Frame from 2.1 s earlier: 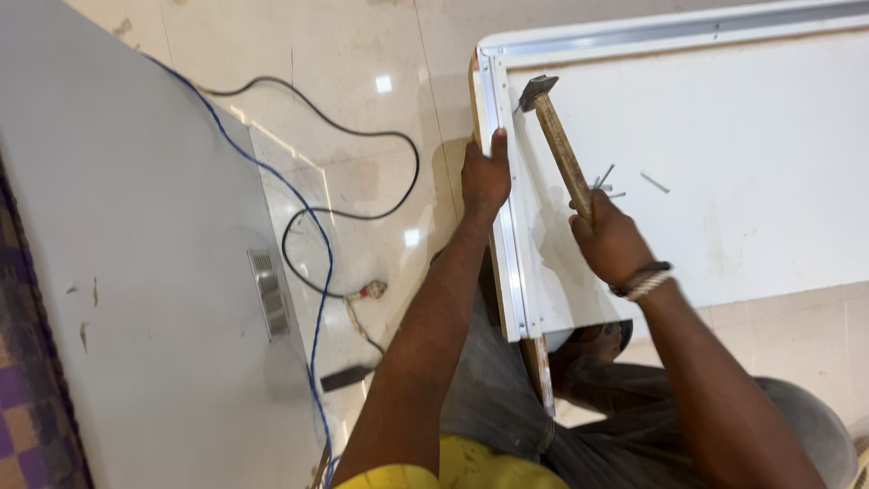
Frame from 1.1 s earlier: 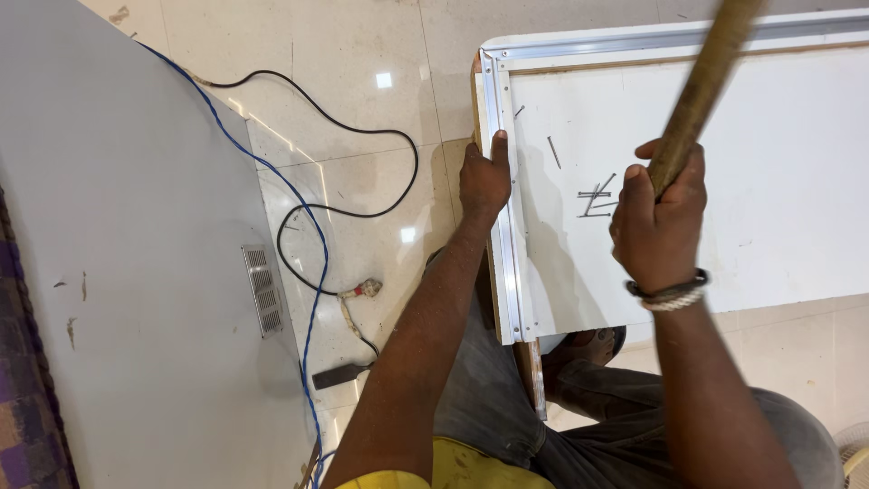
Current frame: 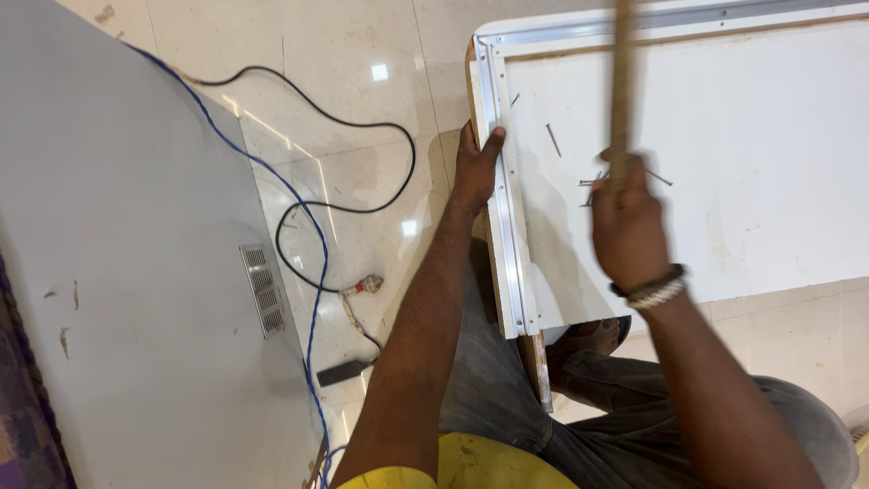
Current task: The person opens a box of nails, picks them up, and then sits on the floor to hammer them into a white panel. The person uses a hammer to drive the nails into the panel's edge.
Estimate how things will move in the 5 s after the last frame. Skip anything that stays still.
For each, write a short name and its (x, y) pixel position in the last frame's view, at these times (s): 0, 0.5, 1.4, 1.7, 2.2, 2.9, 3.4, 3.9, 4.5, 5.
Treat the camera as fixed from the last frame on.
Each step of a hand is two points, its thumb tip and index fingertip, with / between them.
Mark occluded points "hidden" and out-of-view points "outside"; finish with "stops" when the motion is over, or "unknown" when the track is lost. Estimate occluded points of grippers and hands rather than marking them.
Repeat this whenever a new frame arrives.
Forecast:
wooden-handled hammer: (622, 82) (560, 135) (638, 90) (606, 85) (657, 88) (674, 89) (558, 145) (598, 109) (559, 151) (577, 120)
right hand: (593, 189)/(598, 171) (569, 205)/(570, 195) (613, 192)/(615, 178) (611, 187)/(610, 179) (596, 177)/(595, 164) (616, 178)/(614, 168) (571, 207)/(572, 198) (602, 205)/(606, 199) (576, 203)/(585, 198) (590, 205)/(597, 200)

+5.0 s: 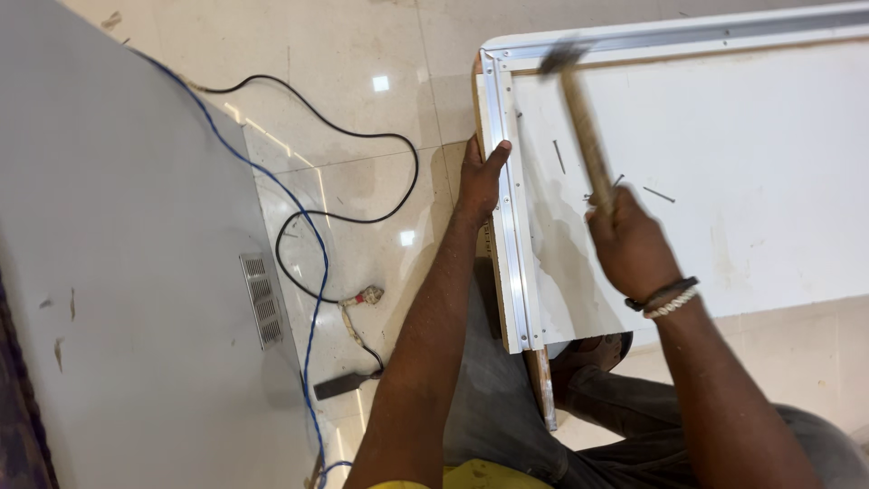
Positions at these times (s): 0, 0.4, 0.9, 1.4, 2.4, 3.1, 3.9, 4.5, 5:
wooden-handled hammer: (584, 133) (615, 101) (620, 114) (635, 143) (653, 192) (653, 192) (653, 192) (596, 191) (576, 169)
left hand: (508, 146)/(488, 133) (507, 141)/(488, 128) (508, 148)/(490, 136) (501, 140)/(484, 129) (488, 156)/(520, 148) (465, 162)/(493, 168) (538, 119)/(485, 63) (492, 73)/(485, 100) (493, 68)/(494, 95)
right hand: (598, 218)/(605, 213) (619, 204)/(625, 200) (591, 208)/(597, 204) (617, 191)/(615, 199) (556, 236)/(556, 238) (604, 220)/(603, 222) (665, 261)/(677, 261) (597, 252)/(594, 244) (597, 222)/(607, 207)

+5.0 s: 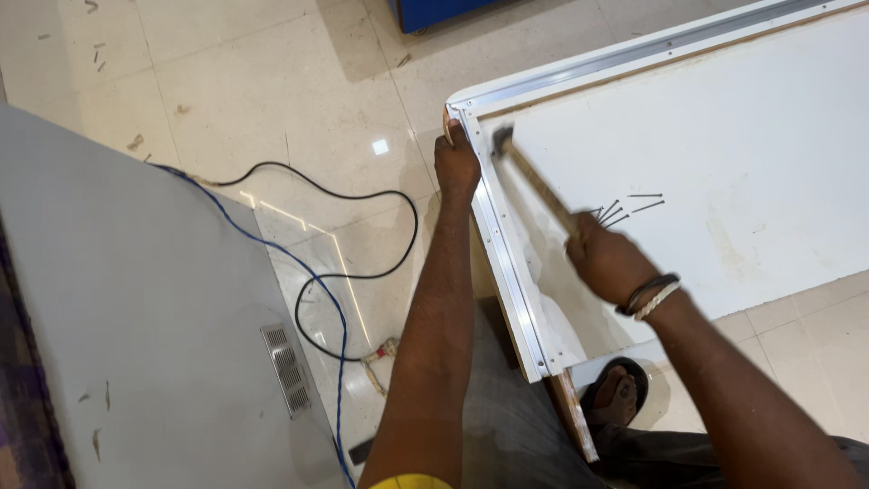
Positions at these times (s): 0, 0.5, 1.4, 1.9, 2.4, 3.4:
wooden-handled hammer: (543, 193) (553, 162) (533, 188) (741, 204) outside outside
left hand: (453, 120)/(463, 142) (455, 122)/(458, 143) (451, 122)/(460, 144) (451, 123)/(454, 144) (449, 124)/(448, 153) (767, 151)/(751, 100)
right hand: (568, 236)/(577, 221) (580, 228)/(589, 219) (556, 237)/(568, 236) (780, 247)/(792, 233) (722, 234)/(721, 197) (681, 366)/(678, 325)

